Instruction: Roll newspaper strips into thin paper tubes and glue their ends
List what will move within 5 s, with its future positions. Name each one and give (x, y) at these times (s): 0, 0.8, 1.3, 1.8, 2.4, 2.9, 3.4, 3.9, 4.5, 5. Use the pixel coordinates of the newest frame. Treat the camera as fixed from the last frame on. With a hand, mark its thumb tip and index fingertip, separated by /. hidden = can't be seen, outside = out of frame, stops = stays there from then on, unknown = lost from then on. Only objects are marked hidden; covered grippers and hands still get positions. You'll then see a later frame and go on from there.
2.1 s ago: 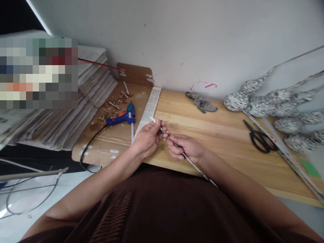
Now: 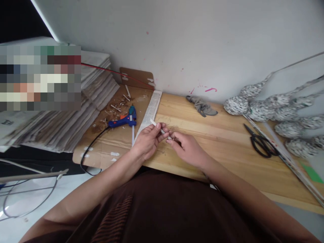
rolled newspaper tube: (178, 143) (170, 142) (166, 139) (171, 143) (181, 157) (170, 142) (183, 155) (172, 143) (170, 143) (182, 156)
left hand: (161, 124)/(164, 126) (157, 124)/(161, 126) (157, 124)/(161, 126) (157, 125)/(161, 126) (156, 125)/(160, 127) stops
right hand: (168, 141)/(171, 145) (164, 141)/(166, 148) (164, 139)/(165, 147) (165, 139)/(165, 147) (165, 138)/(165, 148) (164, 141)/(168, 146) (167, 137)/(167, 147) stops

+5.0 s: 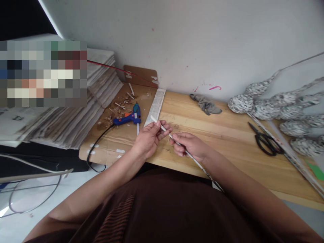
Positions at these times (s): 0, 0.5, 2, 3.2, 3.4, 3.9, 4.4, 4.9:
rolled newspaper tube: (188, 153) (183, 152) (173, 154) (142, 154) (141, 156) (141, 160) (148, 154) (151, 151)
blue hot glue gun: (131, 117) (131, 117) (131, 117) (123, 109) (121, 107) (113, 49) (160, 96) (168, 111)
left hand: (160, 122)/(164, 123) (159, 123)/(163, 124) (161, 128)/(157, 126) (117, 127)/(117, 126) (116, 129)/(115, 131) (115, 131)/(116, 131) (122, 121)/(121, 122) (131, 117)/(132, 118)
right hand: (172, 135)/(171, 145) (170, 137)/(170, 145) (156, 122)/(161, 125) unknown

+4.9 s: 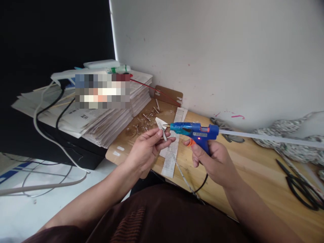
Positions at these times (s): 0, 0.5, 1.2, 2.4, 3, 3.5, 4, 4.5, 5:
rolled newspaper tube: (179, 167) (181, 168) (179, 167) (169, 178) (168, 179) (167, 166) (192, 159) (204, 168) (198, 158)
blue hot glue gun: (196, 132) (196, 134) (196, 137) hidden (157, 129) stops
left hand: (164, 132)/(166, 133) (167, 132)/(168, 132) (166, 133)/(168, 132) (162, 149)/(166, 148) (161, 152)/(164, 150) (157, 140)/(157, 139) (181, 138)/(183, 136) (186, 143)/(187, 142) (186, 142)/(186, 140)
right hand: (191, 145)/(188, 145) (191, 147)/(190, 150) (191, 148)/(192, 150) unknown

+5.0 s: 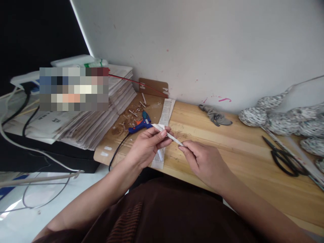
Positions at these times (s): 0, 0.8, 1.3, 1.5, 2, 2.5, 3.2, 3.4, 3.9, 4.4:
rolled newspaper tube: (182, 146) (192, 158) (190, 162) (187, 152) (182, 153) (187, 155) (189, 156) (190, 156) (210, 161) outside
left hand: (168, 132)/(168, 130) (168, 136)/(169, 131) (168, 139)/(175, 137) (167, 143)/(169, 136) (162, 138)/(161, 136) (162, 139)/(162, 138) (170, 139)/(168, 138) (173, 142)/(170, 137) (167, 135)/(166, 134) (154, 139)/(157, 138)
right hand: (182, 149)/(183, 154) (179, 147)/(182, 162) (178, 151)/(184, 165) (181, 146)/(181, 159) (182, 152)/(185, 168) (181, 156)/(185, 162) (186, 155)/(182, 165) (187, 155)/(183, 165) (212, 158)/(206, 165) (302, 155)/(293, 155)

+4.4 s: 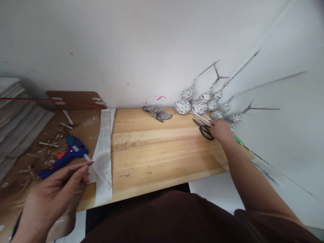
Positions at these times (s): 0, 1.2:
left hand: (87, 169)/(93, 164) (86, 172)/(87, 177)
right hand: (212, 124)/(209, 126) (121, 174)/(122, 169)

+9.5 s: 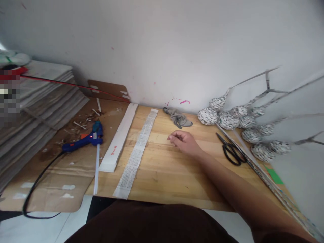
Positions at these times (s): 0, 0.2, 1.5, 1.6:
right hand: (170, 137)/(170, 140) (177, 122)/(182, 113) (177, 117)/(172, 115) (176, 117)/(172, 116)

